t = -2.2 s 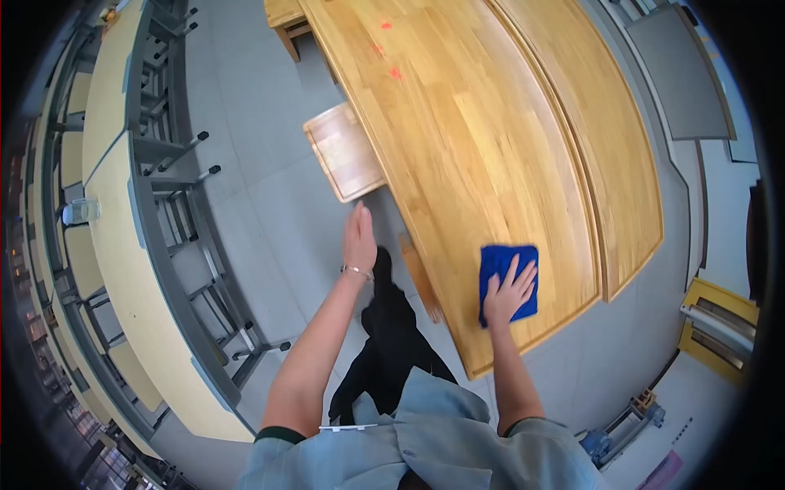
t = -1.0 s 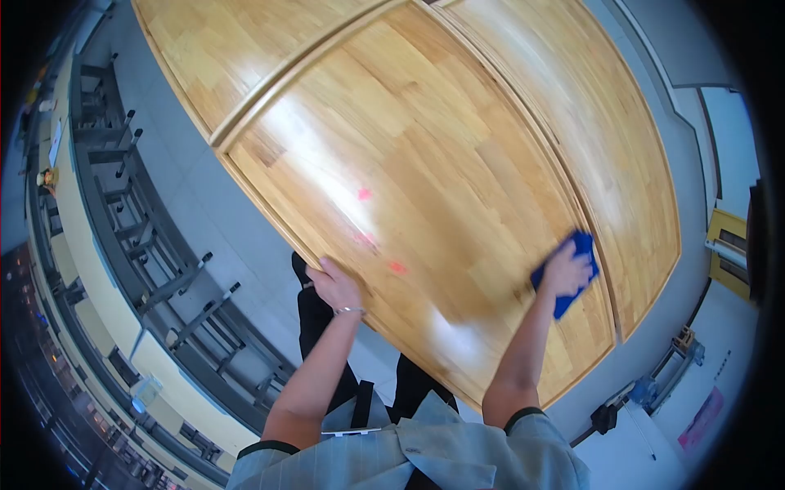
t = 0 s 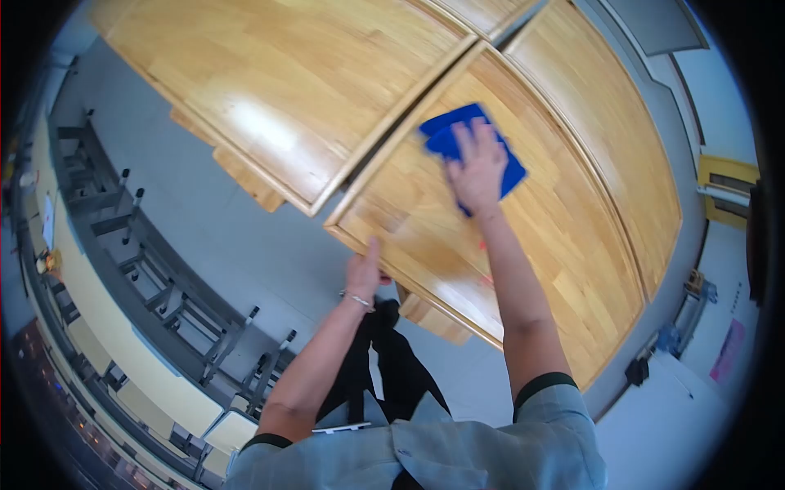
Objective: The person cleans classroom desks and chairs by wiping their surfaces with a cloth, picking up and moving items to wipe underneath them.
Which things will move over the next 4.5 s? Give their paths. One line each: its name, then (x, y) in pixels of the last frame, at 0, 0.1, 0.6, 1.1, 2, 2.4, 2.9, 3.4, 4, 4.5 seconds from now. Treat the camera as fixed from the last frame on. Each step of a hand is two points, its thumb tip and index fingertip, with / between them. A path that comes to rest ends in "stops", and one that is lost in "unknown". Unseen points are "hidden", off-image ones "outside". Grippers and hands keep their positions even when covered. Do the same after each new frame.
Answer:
blue cleaning cloth: (473, 154) (486, 146) (293, 174) (430, 27) (414, 31) outside (290, 79) (163, 33) (162, 39) outside
left hand: (372, 234)/(385, 253) (381, 237)/(386, 254) (266, 197)/(261, 193) (224, 93)/(210, 74) (227, 100)/(220, 85) (184, 101)/(196, 85) (151, 48)/(152, 34) (150, 46)/(150, 30) (127, 44)/(136, 31) (120, 25)/(120, 18)
right hand: (450, 160)/(459, 126) (462, 136)/(480, 112) (289, 196)/(278, 159) (426, 13)/outside (411, 21)/(439, 16) outside (286, 75)/(313, 63) (146, 49)/(152, 30) (151, 64)/(154, 40) outside

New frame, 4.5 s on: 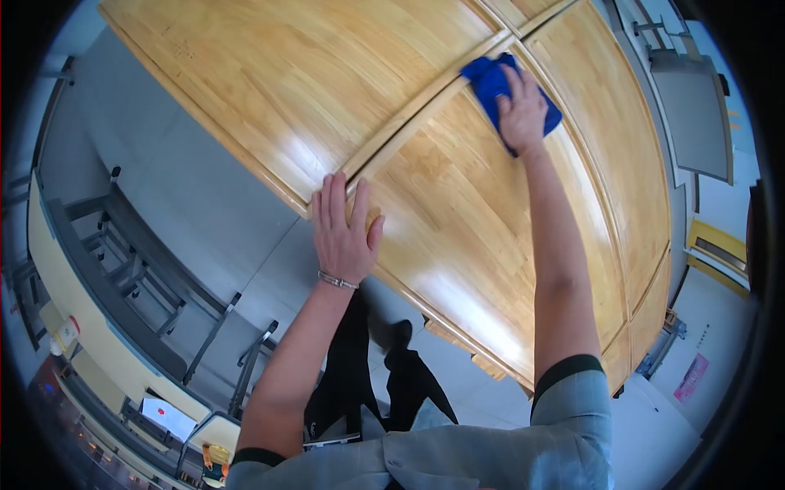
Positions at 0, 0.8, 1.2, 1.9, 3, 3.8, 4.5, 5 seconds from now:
blue cleaning cloth: (510, 100) (329, 163) outside outside hidden (105, 16) (54, 279) (46, 287)
left hand: (379, 217)/(361, 179) (266, 192)/(238, 166) (168, 100)/(154, 85) (133, 15)/(117, 19) (112, 10)/(109, 20) (66, 140)/(68, 151) (66, 306)/(70, 321) (66, 287)/(71, 306)
right hand: (496, 94)/(504, 66) (317, 194)/(292, 157) outside outside unknown

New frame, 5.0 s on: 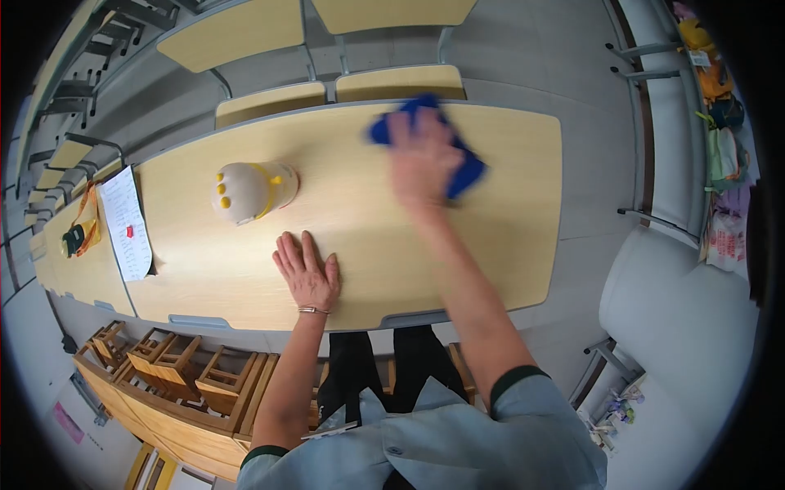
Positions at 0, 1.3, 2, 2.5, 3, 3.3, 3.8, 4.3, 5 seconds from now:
blue cleaning cloth: (428, 147) (549, 163) (202, 240) (198, 245) (231, 304) (353, 231) (166, 311) (271, 311) (532, 231)
white bottle with yellow trim: (254, 191) (250, 184) (194, 357) (159, 312) (142, 283) (152, 255) (158, 244) stops
left hand: (331, 257)/(303, 234) (284, 187)/(228, 186) (207, 350)/(188, 353) (172, 305)/(152, 313) (155, 278)/(137, 288) (167, 252)/(140, 264) (164, 282)/(136, 280) (242, 344)/(227, 336) (507, 268)/(485, 257)
right hand: (403, 146)/(408, 121) (535, 149)/(547, 129) (213, 295)/(195, 288) (211, 254)/(180, 244) (253, 328)/(236, 324) (370, 256)/(355, 233) (185, 331)/(170, 334) (300, 332)/(277, 331) (522, 275)/(515, 260)

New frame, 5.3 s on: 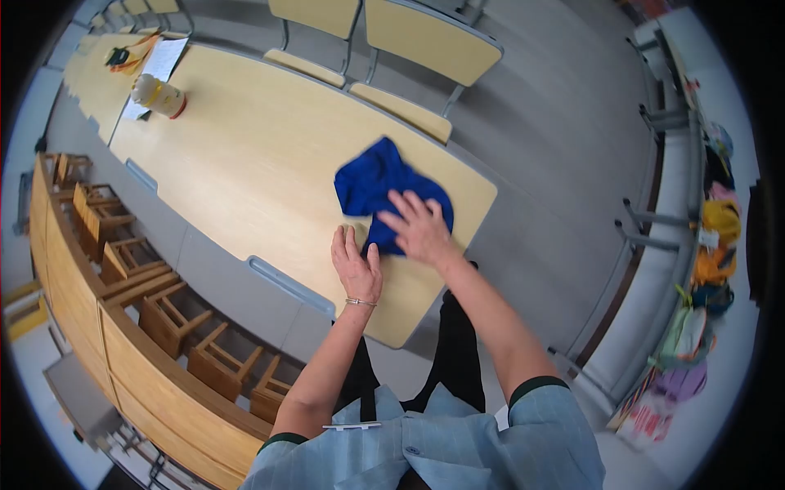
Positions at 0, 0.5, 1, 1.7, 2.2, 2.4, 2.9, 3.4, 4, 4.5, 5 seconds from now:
blue cleaning cloth: (391, 197) (458, 158) (418, 97) (365, 159) (454, 119) (474, 73) outside (304, 80) (300, 74) (297, 70) hidden
left hand: (372, 246)/(351, 228) (417, 220)/(385, 207) (428, 219)/(387, 210) (427, 222)/(383, 219) (422, 228)/(388, 219) (445, 125)/(411, 129) (385, 15)/(358, 30) (340, 18)/(330, 38) outside/(308, 3) outside/(314, 5) outside/(313, 5)
right hand: (400, 237)/(384, 213) (459, 147)/(453, 150) (422, 134)/(410, 117) (391, 186)/(373, 186) (469, 108)/(458, 108) (468, 67)/(457, 67) outside (332, 55)/(317, 75) (287, 95)/(277, 111) (305, 66)/(303, 81) (261, 83)/(253, 88)

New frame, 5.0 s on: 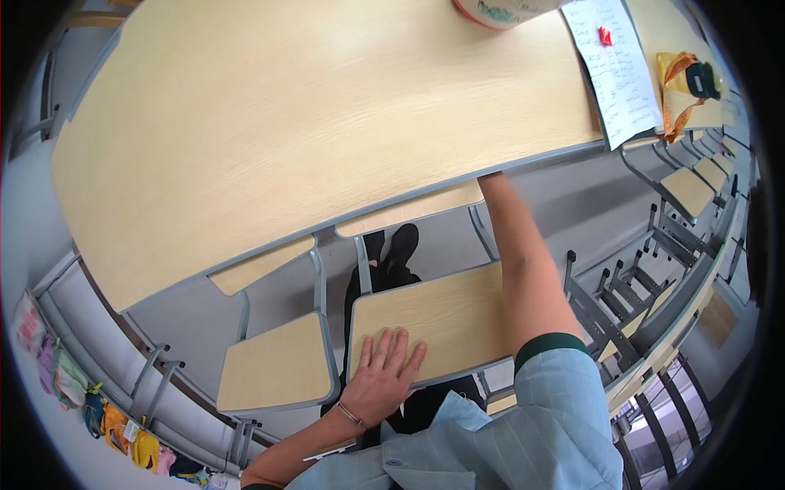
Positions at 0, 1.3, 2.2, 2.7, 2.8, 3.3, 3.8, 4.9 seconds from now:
blue cleaning cloth: hidden (696, 313) hidden (712, 102) (719, 101) hidden (702, 82) (682, 30)
green and yellow bottle with orange strap: (689, 78) (689, 78) (689, 78) (689, 78) (689, 78) (689, 78) (689, 78) (685, 63)
left hand: (411, 391)/(421, 346) (701, 344)/(705, 332) unknown
right hand: (456, 155)/(464, 139) (682, 316)/(679, 292) unknown

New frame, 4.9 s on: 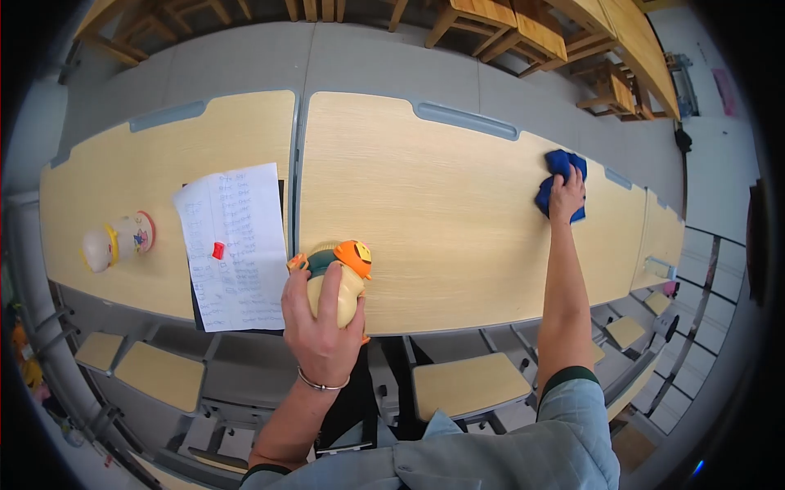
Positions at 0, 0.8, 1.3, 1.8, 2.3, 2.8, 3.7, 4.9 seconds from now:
blue cleaning cloth: (562, 185) (545, 282) (490, 299) (542, 243) (609, 187) (620, 275) (553, 308) (461, 308)
green and yellow bottle with orange strap: (334, 277) (361, 176) (348, 178) (348, 178) (348, 178) (348, 178) (348, 178) hidden
left hand: (352, 299)/(335, 265) (381, 196)/(375, 145) (373, 189)/(345, 134) (483, 285)/(473, 268) (477, 279)/(465, 265) (480, 277)/(466, 264) (488, 393)/(478, 380) (503, 390)/(486, 384)
right hand: (559, 175)/(569, 164) (537, 281)/(552, 262) (476, 324)/(474, 303) (524, 253)/(537, 231) (603, 181)/(610, 167) (615, 269)/(626, 262) (555, 308)/(563, 301) (468, 315)/(460, 303)

